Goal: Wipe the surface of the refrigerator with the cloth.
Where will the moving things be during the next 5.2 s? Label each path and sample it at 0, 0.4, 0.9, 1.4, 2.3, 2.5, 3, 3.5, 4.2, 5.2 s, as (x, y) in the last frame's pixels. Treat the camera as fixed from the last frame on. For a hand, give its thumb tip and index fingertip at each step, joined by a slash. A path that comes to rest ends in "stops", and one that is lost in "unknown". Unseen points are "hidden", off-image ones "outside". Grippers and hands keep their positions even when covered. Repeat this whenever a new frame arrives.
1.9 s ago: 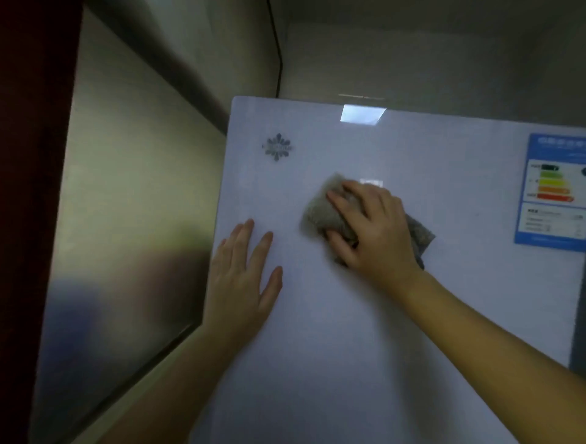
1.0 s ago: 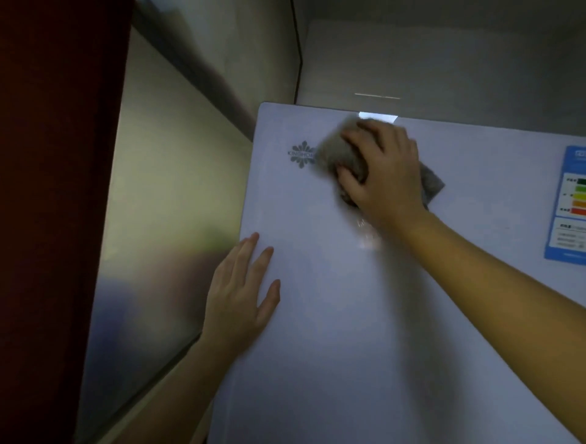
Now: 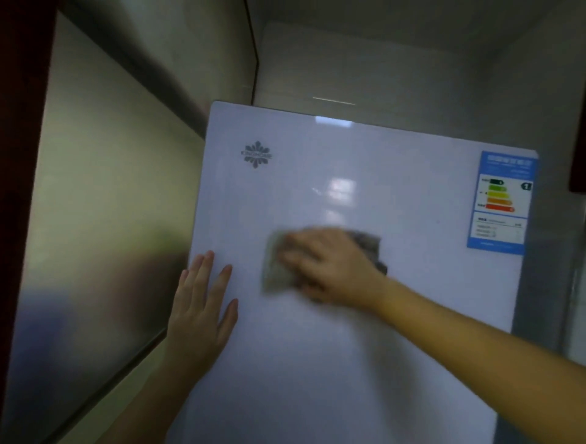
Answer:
grey cleaning cloth: (307, 261) (398, 158) (386, 340) (428, 327) (426, 384) (416, 336) (359, 330) (302, 284) (266, 268) (304, 321)
left hand: (232, 296)/(223, 263) (233, 298)/(222, 263) (261, 296)/(237, 263) (280, 297)/(256, 261) (274, 300)/(253, 262) (270, 301)/(251, 262) (263, 305)/(251, 264) (216, 352)/(203, 323) (197, 419)/(189, 384) (211, 417)/(203, 384)
right hand: (299, 273)/(288, 247) (382, 158)/(392, 124) (383, 358)/(364, 340) (418, 340)/(411, 308) (416, 399)/(401, 372) (404, 347)/(395, 317) (349, 342)/(337, 316) (296, 297)/(290, 265) (256, 281)/(255, 245) (295, 329)/(290, 300)

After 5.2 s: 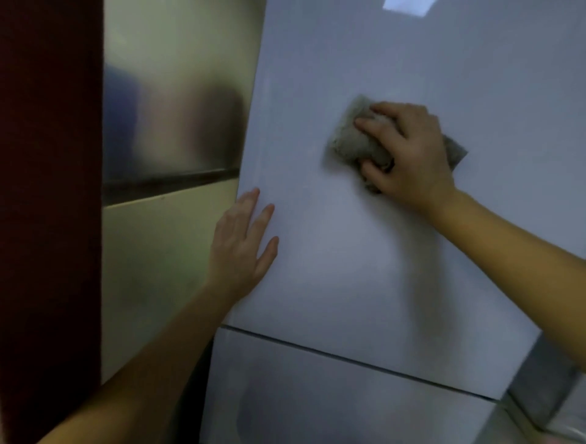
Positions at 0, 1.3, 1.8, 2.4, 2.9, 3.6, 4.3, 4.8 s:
grey cleaning cloth: (377, 145) (557, 230) (528, 253) (426, 244) (429, 279) (500, 339) (299, 343) (316, 242)
left hand: (272, 232)/(265, 204) (320, 243)/(310, 211) (331, 222)/(325, 191) (295, 239)/(293, 208) (298, 269)/(294, 237) (287, 297)/(282, 266) (265, 327)/(262, 297) (256, 328)/(252, 304)
right hand: (365, 155)/(365, 119) (539, 226)/(579, 203) (506, 249)/(553, 237) (411, 244)/(438, 220) (413, 281)/(431, 254) (484, 331)/(525, 322) (291, 352)/(286, 325) (302, 252)/(307, 218)

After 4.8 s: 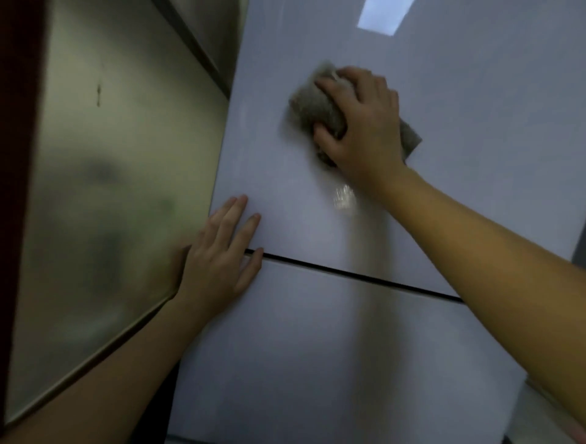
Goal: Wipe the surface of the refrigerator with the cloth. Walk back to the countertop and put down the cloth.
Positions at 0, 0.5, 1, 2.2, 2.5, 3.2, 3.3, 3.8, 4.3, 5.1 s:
grey cleaning cloth: (334, 114) (300, 238) (418, 320) hidden hidden hidden hidden hidden hidden hidden
left hand: (255, 243)/(251, 213) (250, 251)/(237, 228) (278, 263)/(264, 270) unknown
right hand: (318, 128)/(324, 84) (292, 261)/(275, 227) (402, 321)/(396, 283) unknown

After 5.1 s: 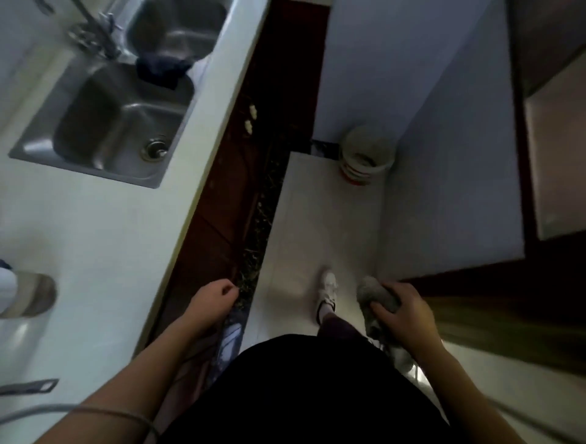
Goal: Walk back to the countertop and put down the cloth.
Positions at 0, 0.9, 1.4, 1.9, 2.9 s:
grey cleaning cloth: (377, 311) (262, 150) (181, 153) (113, 170) (25, 229)
left hand: (236, 292)/(237, 298) (206, 248)/(213, 251) (165, 259)/(175, 260) (107, 274)/(117, 272) (119, 318)/(128, 314)
right hand: (371, 308)/(378, 288) (252, 150)/(242, 140) (169, 157)/(151, 150) (93, 175)/(78, 172) (43, 226)/(19, 222)

